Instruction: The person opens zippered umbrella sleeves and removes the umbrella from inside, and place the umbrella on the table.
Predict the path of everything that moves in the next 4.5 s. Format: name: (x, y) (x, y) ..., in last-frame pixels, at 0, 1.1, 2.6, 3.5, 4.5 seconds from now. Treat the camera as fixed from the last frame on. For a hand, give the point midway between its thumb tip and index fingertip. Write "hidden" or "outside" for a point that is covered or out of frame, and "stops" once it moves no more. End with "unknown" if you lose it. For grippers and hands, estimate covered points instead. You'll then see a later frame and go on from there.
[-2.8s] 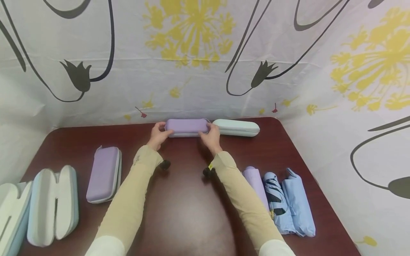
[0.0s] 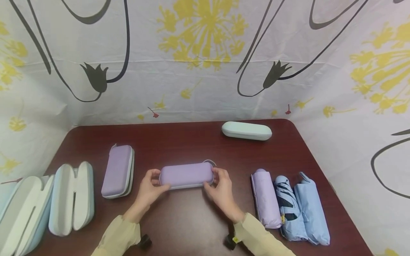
left hand: (168, 180) (178, 178) (173, 178) (174, 179) (176, 183)
right hand: (212, 176) (210, 164) (216, 166) (221, 173) (218, 175)

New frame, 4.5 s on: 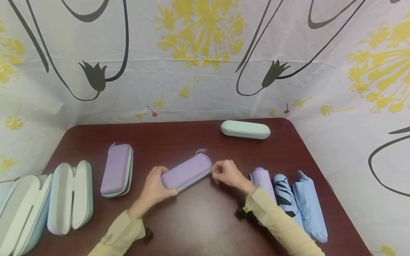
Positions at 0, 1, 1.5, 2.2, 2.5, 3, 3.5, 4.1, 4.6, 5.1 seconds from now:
purple zippered umbrella case: (186, 173) (190, 174) (189, 177) (189, 180) (190, 181) (191, 181) (193, 183) (194, 182) (194, 180) (195, 177)
left hand: (176, 181) (184, 188) (184, 160) (199, 163) (196, 163) (190, 165) (187, 168) (185, 170) stops
right hand: (217, 174) (209, 176) (209, 177) (209, 177) (210, 175) (210, 179) (212, 180) (220, 183) (226, 186) (227, 186)

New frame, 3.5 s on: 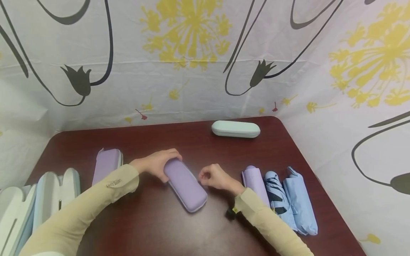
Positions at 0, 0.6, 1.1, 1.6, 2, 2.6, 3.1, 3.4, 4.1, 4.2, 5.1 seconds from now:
purple zippered umbrella case: (185, 185) (186, 184) (187, 182) (187, 179) (188, 176) (188, 174) (186, 175) stops
left hand: (179, 171) (177, 173) (177, 172) (176, 173) (176, 174) (176, 177) (173, 179) (173, 180) (174, 181) (174, 181) (171, 170)
right hand: (205, 181) (213, 184) (219, 186) (220, 186) (219, 189) (217, 187) (214, 185) (209, 185) (189, 192) (190, 192) (207, 176)

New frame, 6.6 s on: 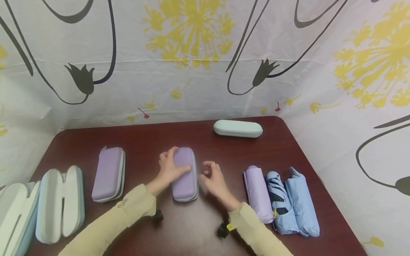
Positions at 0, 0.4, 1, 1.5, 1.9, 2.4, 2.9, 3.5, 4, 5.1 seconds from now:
purple zippered umbrella case: (185, 174) (185, 175) (181, 174) (180, 173) (178, 174) (176, 174) (176, 175) (161, 178) (142, 173) (125, 169)
folded purple umbrella with yellow tag: hidden hidden hidden (184, 175) (182, 173) (182, 174) (185, 173) (218, 183) (237, 187) (241, 186)
purple zippered umbrella case: (109, 174) (109, 174) (109, 174) (109, 174) (109, 174) (109, 174) (109, 174) (109, 174) (105, 175) (89, 174)
open light blue umbrella case: (60, 203) (60, 203) (60, 203) (60, 203) (60, 203) (60, 203) (60, 203) (60, 203) (60, 203) (50, 205)
left hand: (187, 157) (186, 162) (186, 162) (177, 161) (173, 164) (172, 165) (171, 165) (153, 167) (139, 162) (125, 158)
right hand: (205, 171) (201, 168) (199, 168) (197, 168) (190, 163) (182, 164) (185, 162) (217, 170) (233, 173) (239, 175)

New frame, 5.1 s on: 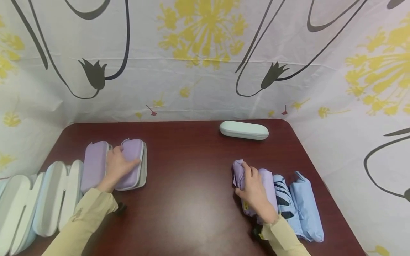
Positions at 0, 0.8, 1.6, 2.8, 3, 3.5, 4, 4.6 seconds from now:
mint green zippered umbrella case: (244, 130) (244, 130) (244, 130) (231, 132) (223, 133) (209, 135) (200, 137) (196, 142)
left hand: (132, 154) (195, 134) (214, 127) (209, 127) (204, 128) (191, 132) (183, 133) (178, 138)
right hand: (244, 176) (265, 143) (270, 128) (250, 128) (243, 129) (228, 130) (220, 132) (217, 138)

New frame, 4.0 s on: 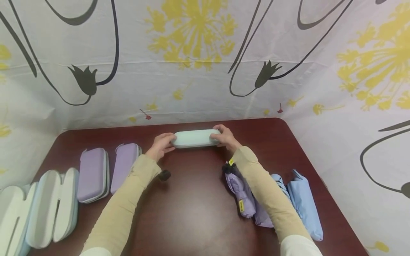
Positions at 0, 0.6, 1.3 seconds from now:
mint green zippered umbrella case: (196, 139) (192, 144) (190, 154)
left hand: (178, 136) (174, 142) (170, 150)
right hand: (216, 133) (212, 139) (210, 147)

